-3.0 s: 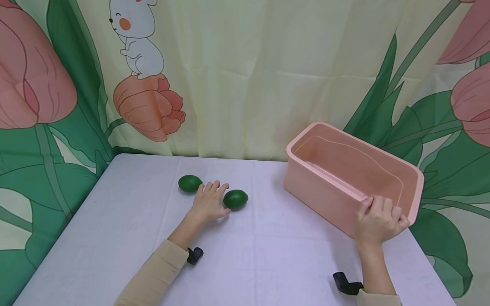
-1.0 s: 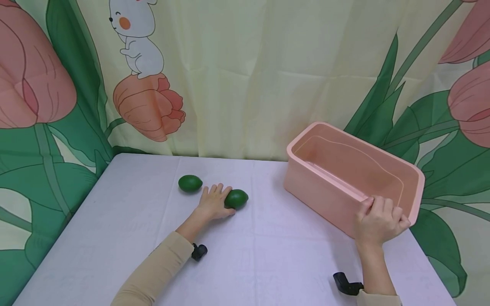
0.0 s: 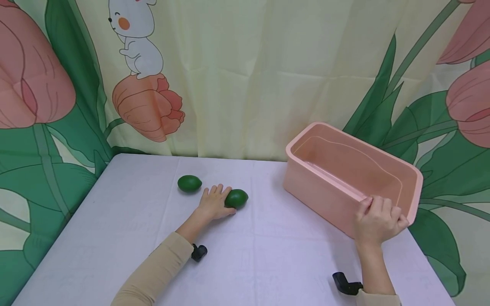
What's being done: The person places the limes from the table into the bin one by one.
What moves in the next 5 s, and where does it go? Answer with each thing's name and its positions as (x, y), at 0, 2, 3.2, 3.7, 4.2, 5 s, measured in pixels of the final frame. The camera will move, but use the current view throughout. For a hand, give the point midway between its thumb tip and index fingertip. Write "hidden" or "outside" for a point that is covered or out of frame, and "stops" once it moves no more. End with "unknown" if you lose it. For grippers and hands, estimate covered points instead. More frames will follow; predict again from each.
green lime: hidden (246, 192) (263, 184) (272, 179) (277, 175) (283, 166)

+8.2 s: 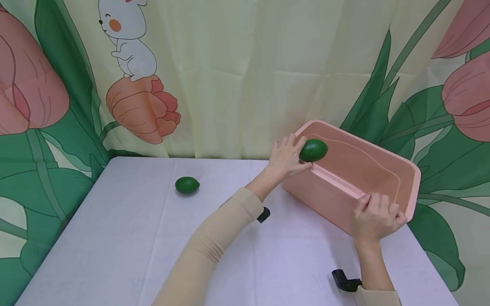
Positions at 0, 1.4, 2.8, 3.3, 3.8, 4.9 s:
green lime: (312, 150) (321, 153) (328, 157) (329, 170) hidden hidden
left hand: (313, 151) (322, 152) (329, 157) (329, 156) (329, 155) (321, 161)

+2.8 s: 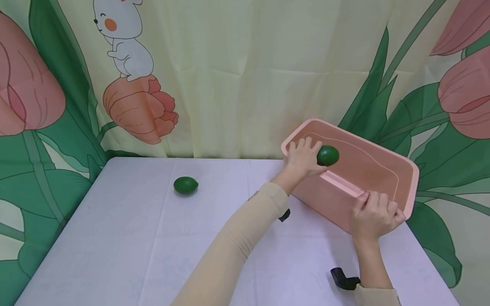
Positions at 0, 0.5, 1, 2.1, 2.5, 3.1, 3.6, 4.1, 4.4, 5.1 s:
green lime: (326, 156) (328, 169) hidden hidden hidden hidden hidden hidden hidden hidden
left hand: (328, 156) (328, 155) (328, 154) (319, 160) (312, 167) (298, 170) (285, 172) (270, 178) (263, 180) (247, 185)

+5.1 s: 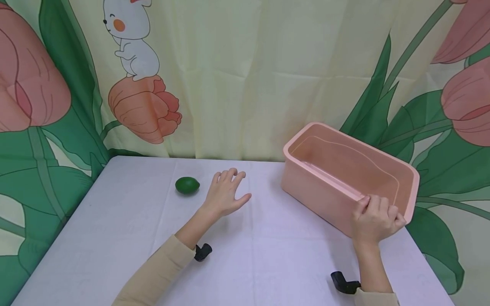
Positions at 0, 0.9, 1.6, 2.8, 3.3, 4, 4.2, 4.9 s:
left hand: (250, 186) (233, 188) (212, 185) (185, 184) stops

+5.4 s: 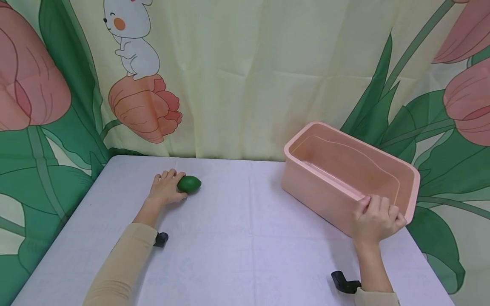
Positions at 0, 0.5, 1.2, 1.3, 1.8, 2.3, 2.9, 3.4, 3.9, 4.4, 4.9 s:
green lime: (189, 184) (189, 183) (190, 182) (190, 182) (191, 180) (196, 178) (205, 175) (215, 172) (226, 170) (236, 168) (248, 166)
left hand: (187, 184) (188, 185) (188, 184) (188, 184) (190, 182) (195, 180) (204, 177) (215, 174) (225, 172) (236, 169) (247, 167)

